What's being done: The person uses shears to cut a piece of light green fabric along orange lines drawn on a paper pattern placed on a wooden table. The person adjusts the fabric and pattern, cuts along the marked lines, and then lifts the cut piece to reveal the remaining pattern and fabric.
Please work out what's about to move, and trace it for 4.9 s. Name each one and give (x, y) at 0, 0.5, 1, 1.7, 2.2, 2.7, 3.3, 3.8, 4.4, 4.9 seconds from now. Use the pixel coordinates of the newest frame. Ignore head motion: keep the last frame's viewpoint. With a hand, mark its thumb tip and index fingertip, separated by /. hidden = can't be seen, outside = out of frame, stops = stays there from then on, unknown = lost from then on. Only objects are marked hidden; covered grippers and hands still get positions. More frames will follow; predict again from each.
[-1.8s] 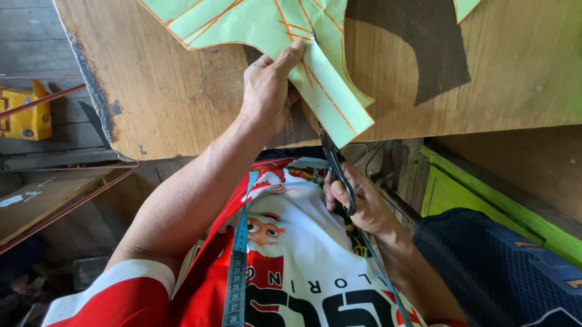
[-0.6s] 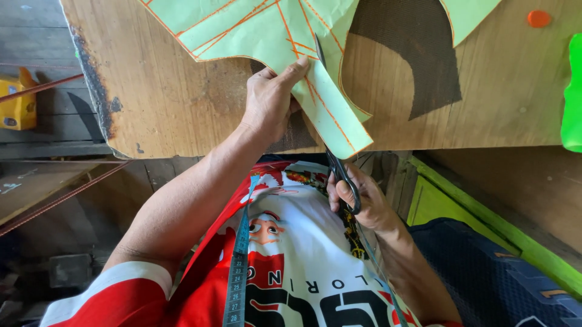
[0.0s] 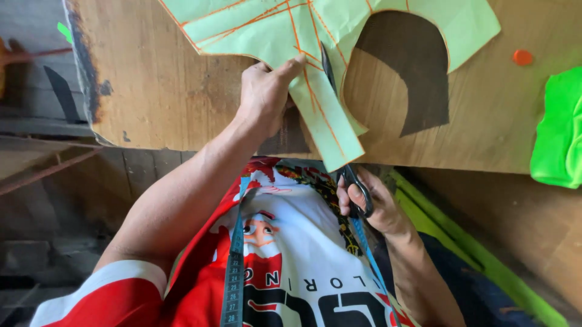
black-handled tailor's shears: (348, 173) (344, 113) (340, 111) (337, 100) (336, 96) (327, 79) (324, 77) (325, 81) (326, 83) (329, 89)
large pale green paper pattern with orange lines: (291, 18) (301, 23) (299, 17) (300, 17) (299, 13) (298, 7) (300, 3) (298, 1) outside outside
left hand: (304, 56)/(284, 71) (305, 63)/(289, 83) (302, 64)/(275, 86) (302, 77)/(296, 86) (306, 73)/(300, 83) (306, 68)/(304, 85) (310, 71)/(305, 92) (316, 68)/(309, 90) (313, 69)/(307, 91) (273, 68)/(272, 82)
right hand: (350, 190)/(339, 188) (367, 184)/(356, 183) (363, 180)/(351, 179) (360, 169)/(353, 184) (360, 166)/(354, 184) (358, 174)/(353, 187) (348, 174)/(343, 179) (348, 178)/(342, 166) (364, 188)/(350, 164) (363, 166)/(355, 187)

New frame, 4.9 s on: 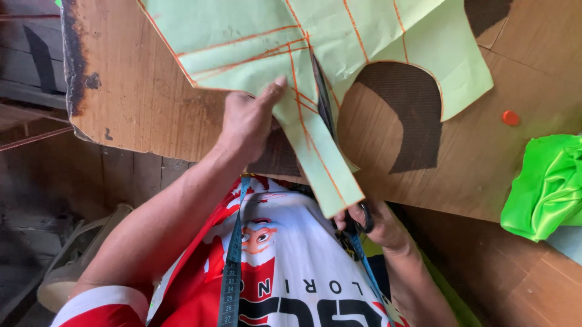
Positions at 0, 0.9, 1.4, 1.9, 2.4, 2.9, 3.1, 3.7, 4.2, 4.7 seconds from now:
black-handled tailor's shears: (328, 120) (368, 146) (457, 75) (463, 65) (468, 103) (301, 224) (298, 228) (283, 224) (275, 231) (271, 216)
large pale green paper pattern with orange lines: (305, 18) (150, 11) (186, 41) (207, 40) (204, 52) (183, 62) (189, 85) (185, 96) (188, 98) (182, 101)
left hand: (275, 88)/(272, 100) (169, 75)/(188, 71) (250, 74)/(279, 77) (154, 88)/(66, 63) (144, 102)/(130, 128) (165, 128)/(155, 115) (184, 144)/(177, 129) (225, 193)/(221, 151) (208, 163)/(232, 153) (205, 160)/(219, 146)
right hand: (350, 203)/(339, 221) (392, 211)/(368, 203) (417, 136)/(425, 131) (440, 110)/(449, 90) (441, 174)/(450, 151) (315, 275)/(308, 269) (313, 281)/(304, 265) (293, 275)/(286, 250) (286, 285)/(272, 269) (279, 271)/(273, 248)

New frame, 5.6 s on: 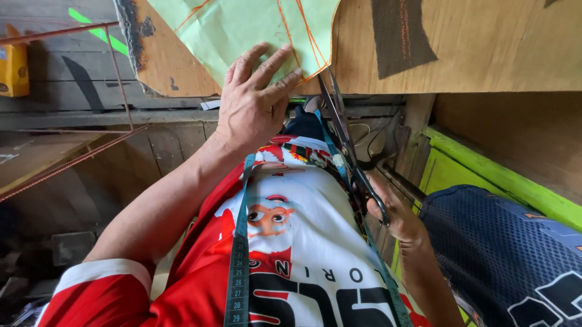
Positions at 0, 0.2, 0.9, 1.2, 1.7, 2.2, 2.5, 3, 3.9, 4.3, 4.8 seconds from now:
black-handled tailor's shears: (347, 148) (349, 148) (352, 149) (346, 142) (342, 137) (337, 130) (333, 124) (332, 121) (329, 110) (324, 92) (323, 76)
large pale green paper pattern with orange lines: (250, 23) (248, 23) (249, 23) (247, 24) (246, 23) (248, 27) (247, 26) (243, 19) (233, 4) outside outside
right hand: (375, 196)/(363, 172) (372, 202)/(359, 174) (375, 200)/(361, 173) (366, 195)/(354, 178) (366, 191)/(350, 174) (356, 186)/(342, 178) (349, 190)/(339, 174) (369, 176)/(356, 165) (335, 162)/(334, 159) (329, 146)/(330, 145) (329, 132)/(330, 133)

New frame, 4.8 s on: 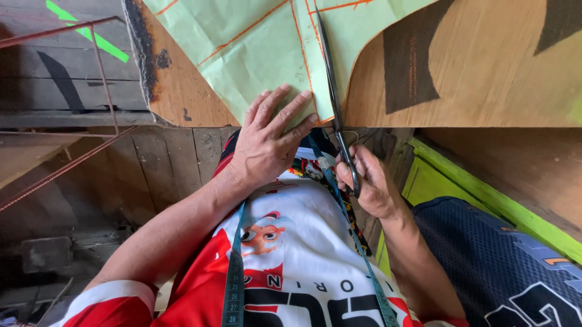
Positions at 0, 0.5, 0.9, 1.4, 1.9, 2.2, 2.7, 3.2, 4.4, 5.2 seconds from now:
black-handled tailor's shears: (336, 111) (333, 101) (333, 97) (335, 95) (408, 145) (522, 114) outside outside outside outside
large pale green paper pattern with orange lines: (247, 32) (245, 28) (244, 24) (229, 11) outside outside outside outside outside outside
small curved pale green paper pattern piece: hidden hidden hidden (374, 11) (374, 11) (374, 11) outside (372, 36) outside outside
left hand: (303, 127)/(320, 116) (304, 128)/(320, 118) (304, 128)/(320, 117) (289, 116)/(303, 107) (279, 89)/(274, 68) (347, 52)/outside (353, 27)/outside outside outside outside
right hand: (340, 165)/(339, 164) (337, 153)/(334, 153) (335, 150)/(333, 152) (346, 158)/(339, 164) (424, 214)/(396, 196) (512, 166)/(487, 161) outside outside (406, 97)/(429, 70) (403, 99)/(431, 72)

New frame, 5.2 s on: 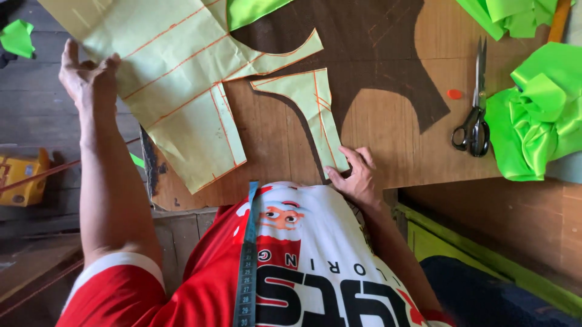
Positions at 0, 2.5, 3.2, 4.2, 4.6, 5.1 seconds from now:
large pale green paper pattern with orange lines: (164, 55) hidden outside outside outside (276, 12)
right hand: (325, 168)/(340, 149) (328, 157)/(336, 145) (326, 158)/(336, 146) (331, 159)/(338, 150) (338, 158)/(345, 145) (428, 118)/(400, 88)

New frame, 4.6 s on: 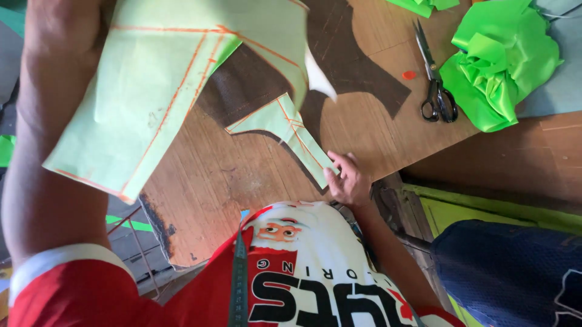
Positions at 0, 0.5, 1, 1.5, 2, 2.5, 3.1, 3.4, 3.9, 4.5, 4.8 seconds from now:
large pale green paper pattern with orange lines: (170, 47) (231, 56) (285, 63) (286, 65) (282, 63) (284, 51) (283, 65) (281, 63) (278, 65) stops
right hand: (326, 167)/(328, 154) (390, 109)/(357, 91) (398, 92)/(405, 90) (389, 100)/(399, 87) (392, 94)/(400, 86) (394, 92)/(408, 84) (394, 98)/(405, 89) stops

